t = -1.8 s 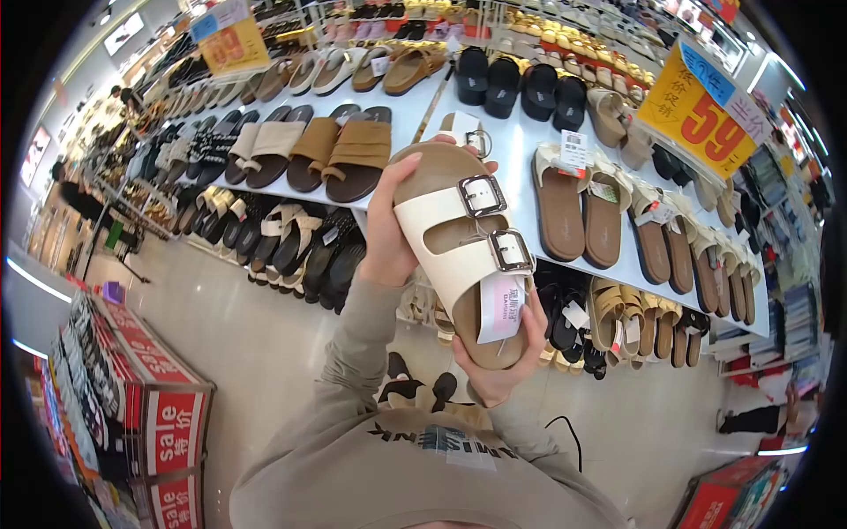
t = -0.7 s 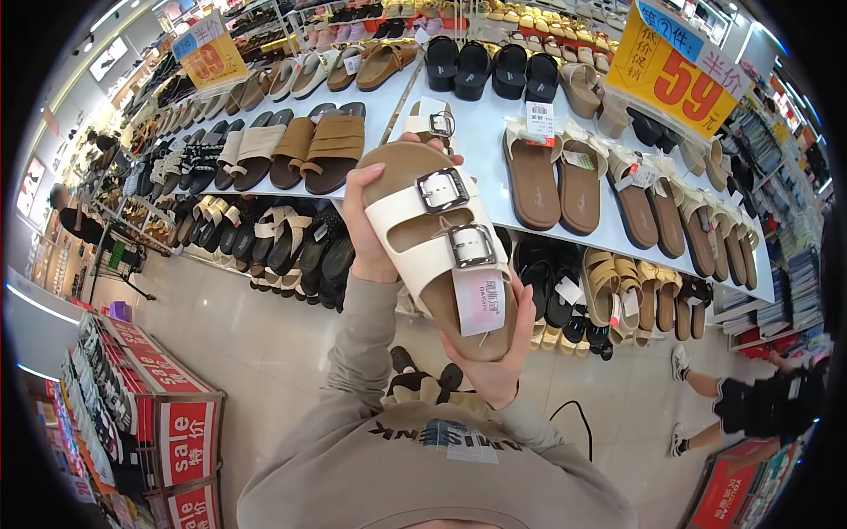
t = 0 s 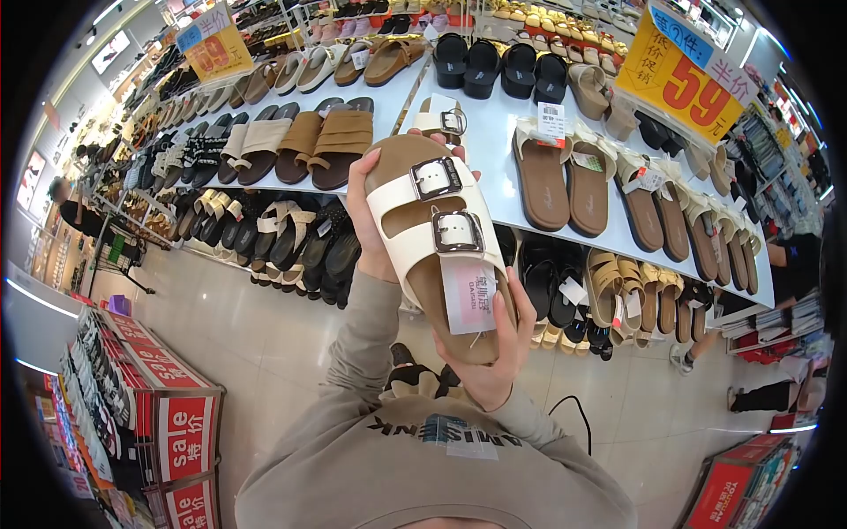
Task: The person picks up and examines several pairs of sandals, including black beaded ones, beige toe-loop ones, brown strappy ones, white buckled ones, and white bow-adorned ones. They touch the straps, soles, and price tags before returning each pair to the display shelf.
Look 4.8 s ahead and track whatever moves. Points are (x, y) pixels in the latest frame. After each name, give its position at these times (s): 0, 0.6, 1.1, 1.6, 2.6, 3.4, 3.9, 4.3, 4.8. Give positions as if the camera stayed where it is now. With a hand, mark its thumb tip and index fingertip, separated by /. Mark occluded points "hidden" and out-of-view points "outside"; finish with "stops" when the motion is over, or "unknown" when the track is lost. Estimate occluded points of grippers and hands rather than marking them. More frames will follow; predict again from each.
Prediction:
white double-buckle sandal: (435, 243) (459, 268) (424, 265) (367, 206) (417, 149) stops
white double-buckle sandal: (438, 126) (438, 126) (438, 126) (396, 125) (445, 134) (510, 148) stops
brown sandal with white bow: (543, 173) (543, 173) (543, 173) (543, 173) (543, 173) (543, 173) (543, 173) (539, 164) (553, 211)
left hand: (376, 153)/(424, 130) (351, 246)/(385, 217) (391, 345)/(403, 310) (347, 270)/(352, 245) (393, 202)/(379, 168) (469, 248)/(466, 226) (572, 235)/(574, 196) (567, 212)/(572, 177) (522, 291)/(519, 255)
right hand: (443, 331)/(492, 293) (493, 334)/(554, 229) (474, 211)/(414, 201) (401, 180)/(438, 129) (440, 188)/(480, 150) (499, 278)/(515, 240) (567, 271)/(589, 238) (555, 283)/(585, 241) (656, 238)/(616, 199)

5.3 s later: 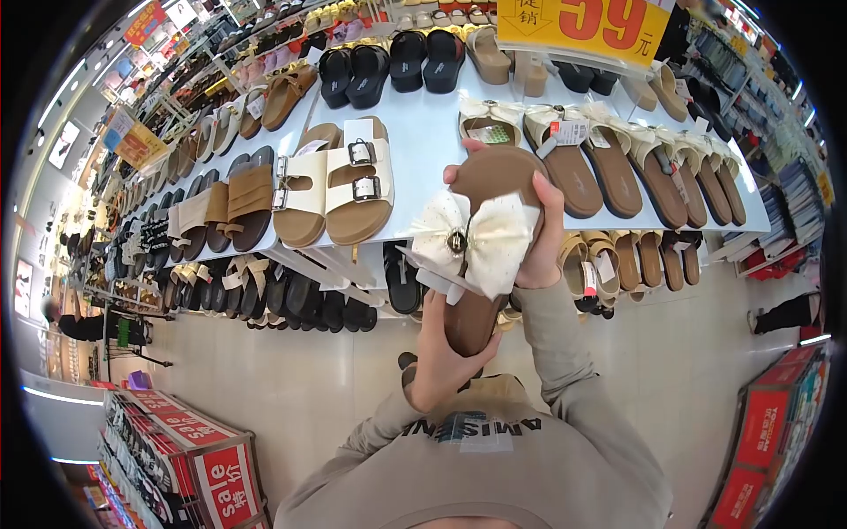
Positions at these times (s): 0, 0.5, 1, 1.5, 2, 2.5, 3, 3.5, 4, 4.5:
brown sandal with white bow: (484, 249) (499, 245) (426, 245) (397, 216) (403, 214) (422, 213) (426, 218) (419, 238) (513, 237) (583, 287)
brown sandal with white bow: (490, 130) (490, 130) (490, 130) (490, 130) (490, 130) (490, 130) (490, 130) (490, 130) (490, 130) (496, 163)
left hand: (500, 338)/(450, 275) (517, 329)/(483, 277) (304, 217)/(326, 168) (298, 106)/(401, 89) (302, 103)/(410, 83) (336, 110)/(426, 85) (344, 131)/(411, 107) (319, 161)/(402, 133) (441, 127)/(480, 129) (479, 98)/(496, 110)
right hand: (550, 170)/(471, 143) (557, 154)/(486, 138) (530, 306)/(544, 224) (421, 333)/(407, 319) (427, 320)/(420, 307) (490, 298)/(418, 286) (492, 257)/(437, 248) (483, 294)/(439, 280) (557, 306)/(515, 282) (610, 343)/(568, 317)

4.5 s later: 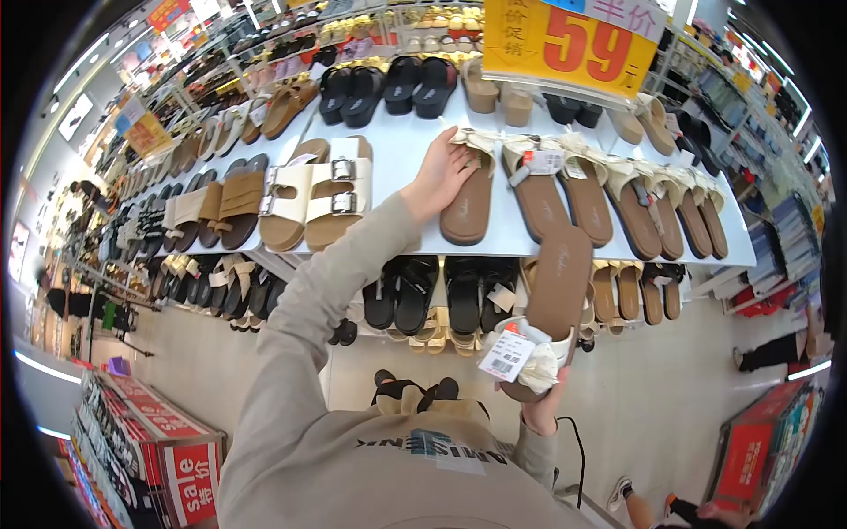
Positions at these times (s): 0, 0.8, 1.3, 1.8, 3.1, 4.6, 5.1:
brown sandal with white bow: (547, 313) (475, 234) (480, 199) stops
brown sandal with white bow: (467, 188) (330, 226) (351, 278) (450, 304) (378, 328) (406, 283) (389, 211)
left hand: (457, 125)/(476, 137) (283, 204)/(327, 201) (337, 259)/(360, 265) (438, 397)/(440, 371) (391, 344)/(368, 268) (308, 240)/(374, 235) (326, 321)/(336, 281)
right hand: (569, 370)/(530, 342) (521, 238)/(453, 242) (484, 286)/(421, 298) (472, 349)/(449, 350) (393, 399)/(406, 319) (426, 305)/(350, 315) (432, 255)/(362, 263)

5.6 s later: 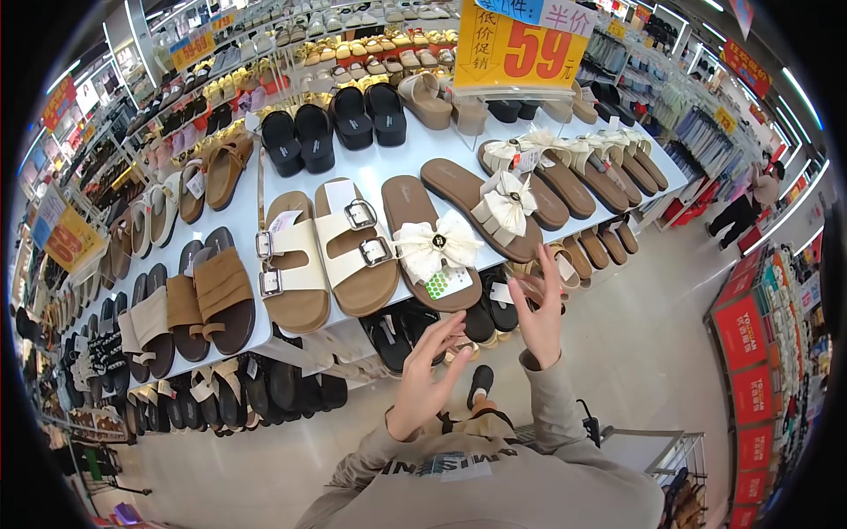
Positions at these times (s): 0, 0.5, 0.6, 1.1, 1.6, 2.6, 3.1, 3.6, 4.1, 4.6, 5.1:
brown sandal with white bow: (486, 209) (474, 207) (473, 207) (464, 199) stops
brown sandal with white bow: (430, 243) (430, 241) (427, 234) (423, 225) stops
brown sandal with white bow: (533, 188) (533, 188) (533, 188) (533, 188) (533, 188) (631, 225) (630, 227) (629, 239) (631, 245) (635, 259) (630, 227)
left hand: (472, 351)/(465, 313) (458, 313)/(444, 282) (450, 301)/(437, 275) (529, 288)/(527, 268) (572, 216)/(563, 186) (665, 266)/(667, 245) (656, 271)/(625, 244) (655, 273)/(643, 254) (657, 278)/(645, 260) (695, 255)/(704, 241) (703, 212)/(685, 183)
right hand: (516, 282)/(544, 246) (496, 289)/(525, 246) (494, 288)/(522, 245) (531, 277)/(545, 237) (628, 261)/(626, 233) (659, 160)/(626, 157) (668, 171)/(644, 171) (645, 177)/(632, 179) (646, 181)/(630, 185) (645, 227)/(622, 218) (658, 254)/(631, 232)

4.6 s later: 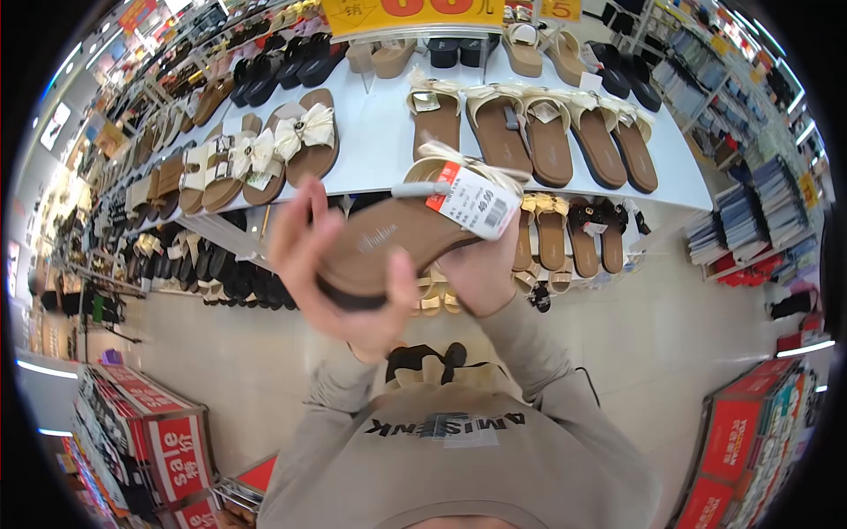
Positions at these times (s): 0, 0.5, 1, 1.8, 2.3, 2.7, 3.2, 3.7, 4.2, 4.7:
brown sandal with white bow: (417, 234) (404, 182) (379, 190) (386, 221) (403, 201) (446, 207) (493, 243) (473, 210) (447, 137) (447, 137)
brown sandal with white bow: (435, 116) (435, 116) (435, 116) (435, 116) (435, 116) (435, 116) (435, 116) (371, 140) (372, 188) (367, 218)
left hand: (407, 248)/(317, 206) (296, 149)/(329, 103) (271, 144)/(305, 105) (311, 131)/(369, 120) (326, 253)/(368, 252) (343, 243)/(368, 231) (456, 172)/(437, 115) (383, 175)/(349, 135) (396, 263)/(357, 232) (381, 297)/(336, 268)
right hand: (497, 204)/(459, 181) (493, 249)/(473, 206) (442, 268)/(453, 238) (416, 285)/(407, 314) (417, 237)/(412, 282) (443, 265)/(417, 297) (497, 308)/(471, 326) (498, 253)/(488, 297) (454, 164)/(415, 164) (396, 129)/(345, 133)

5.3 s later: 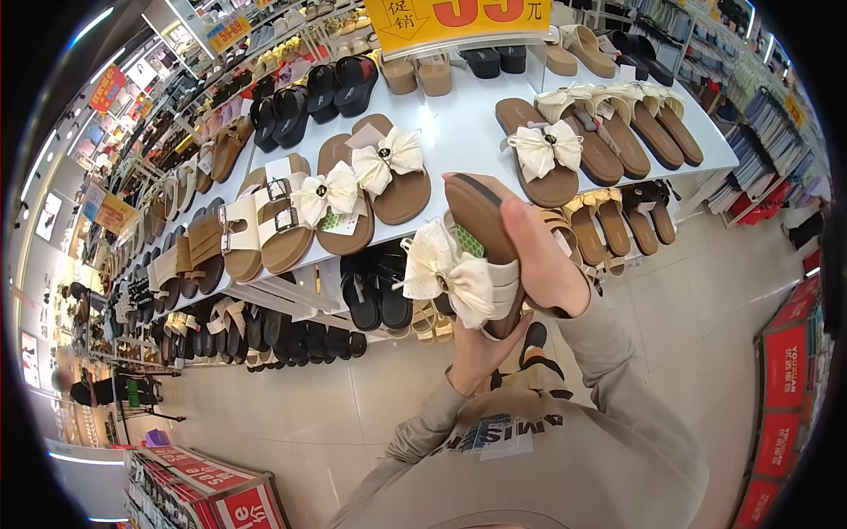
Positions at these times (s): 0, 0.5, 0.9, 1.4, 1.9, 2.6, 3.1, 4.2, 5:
brown sandal with white bow: (476, 258) (459, 274) (448, 297) (442, 313) (502, 276) (497, 278) (507, 248) (457, 167) (457, 167)
left hand: (531, 323)/(501, 287) (517, 323)/(496, 287) (500, 333)/(478, 299) (486, 337)/(463, 307) (519, 350)/(492, 357) (516, 351)/(488, 359) (430, 258)/(408, 222) (364, 249)/(343, 227) (366, 232)/(343, 210)
right hand: (521, 183)/(460, 182) (454, 283)/(432, 204) (454, 317)/(416, 230) (426, 340)/(396, 250) (538, 173)/(467, 168) (533, 174)/(469, 170) (603, 265)/(586, 224) (386, 251)/(382, 204) (379, 217)/(373, 159)

